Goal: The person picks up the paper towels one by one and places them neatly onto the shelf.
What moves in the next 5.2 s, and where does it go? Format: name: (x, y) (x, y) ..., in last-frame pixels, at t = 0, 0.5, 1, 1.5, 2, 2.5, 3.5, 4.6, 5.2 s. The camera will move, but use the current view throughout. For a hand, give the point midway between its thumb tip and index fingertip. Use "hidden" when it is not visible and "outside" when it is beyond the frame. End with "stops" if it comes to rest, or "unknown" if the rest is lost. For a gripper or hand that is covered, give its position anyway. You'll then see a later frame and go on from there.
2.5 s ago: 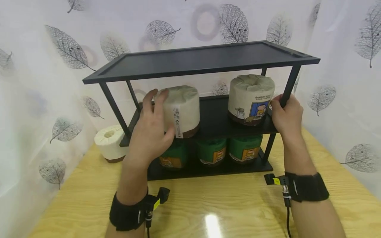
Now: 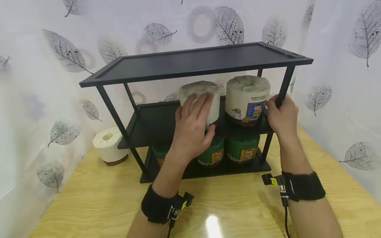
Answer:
left hand: (212, 111) (209, 111) (204, 111) (201, 112) (213, 115) (213, 114) (208, 112) (217, 116) (215, 113)

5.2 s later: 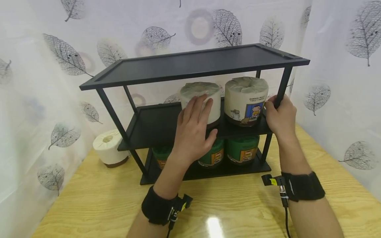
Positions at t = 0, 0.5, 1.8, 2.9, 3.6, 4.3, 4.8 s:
left hand: (213, 114) (209, 112) (217, 118) (212, 114) (206, 113) (219, 119) (218, 121)

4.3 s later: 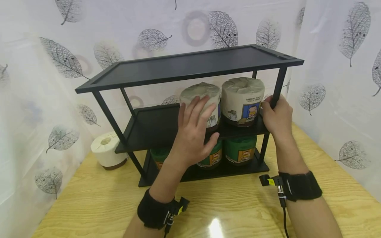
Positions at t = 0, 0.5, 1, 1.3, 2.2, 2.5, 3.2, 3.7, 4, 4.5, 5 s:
left hand: (215, 119) (214, 121) (213, 121) (212, 120) (205, 118) (214, 118) (216, 121) (215, 120) (213, 120) stops

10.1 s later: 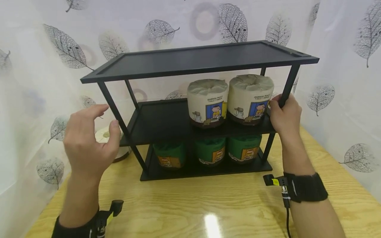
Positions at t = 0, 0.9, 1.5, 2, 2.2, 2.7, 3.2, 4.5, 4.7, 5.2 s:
cream-wrapped paper roll with brown base: (112, 144) (112, 144) (112, 144) (112, 144) (112, 144) (112, 143) (111, 144) (102, 121) (96, 114) (70, 106)
left hand: (106, 112) (97, 108) (100, 116) (106, 125) (111, 130) (117, 139) (119, 138) (110, 120) (106, 115) (78, 102)

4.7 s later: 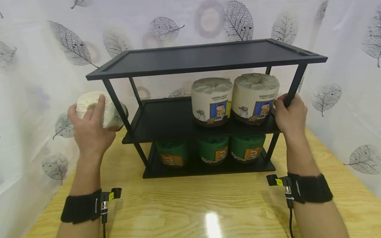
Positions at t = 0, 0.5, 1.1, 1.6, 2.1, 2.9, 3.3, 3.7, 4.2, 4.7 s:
cream-wrapped paper roll with brown base: (101, 111) (76, 103) (50, 99) (38, 97) (67, 103) (119, 115) (136, 122) (150, 123) (151, 119) (156, 116)
left hand: (110, 112) (82, 99) (55, 99) (43, 112) unknown

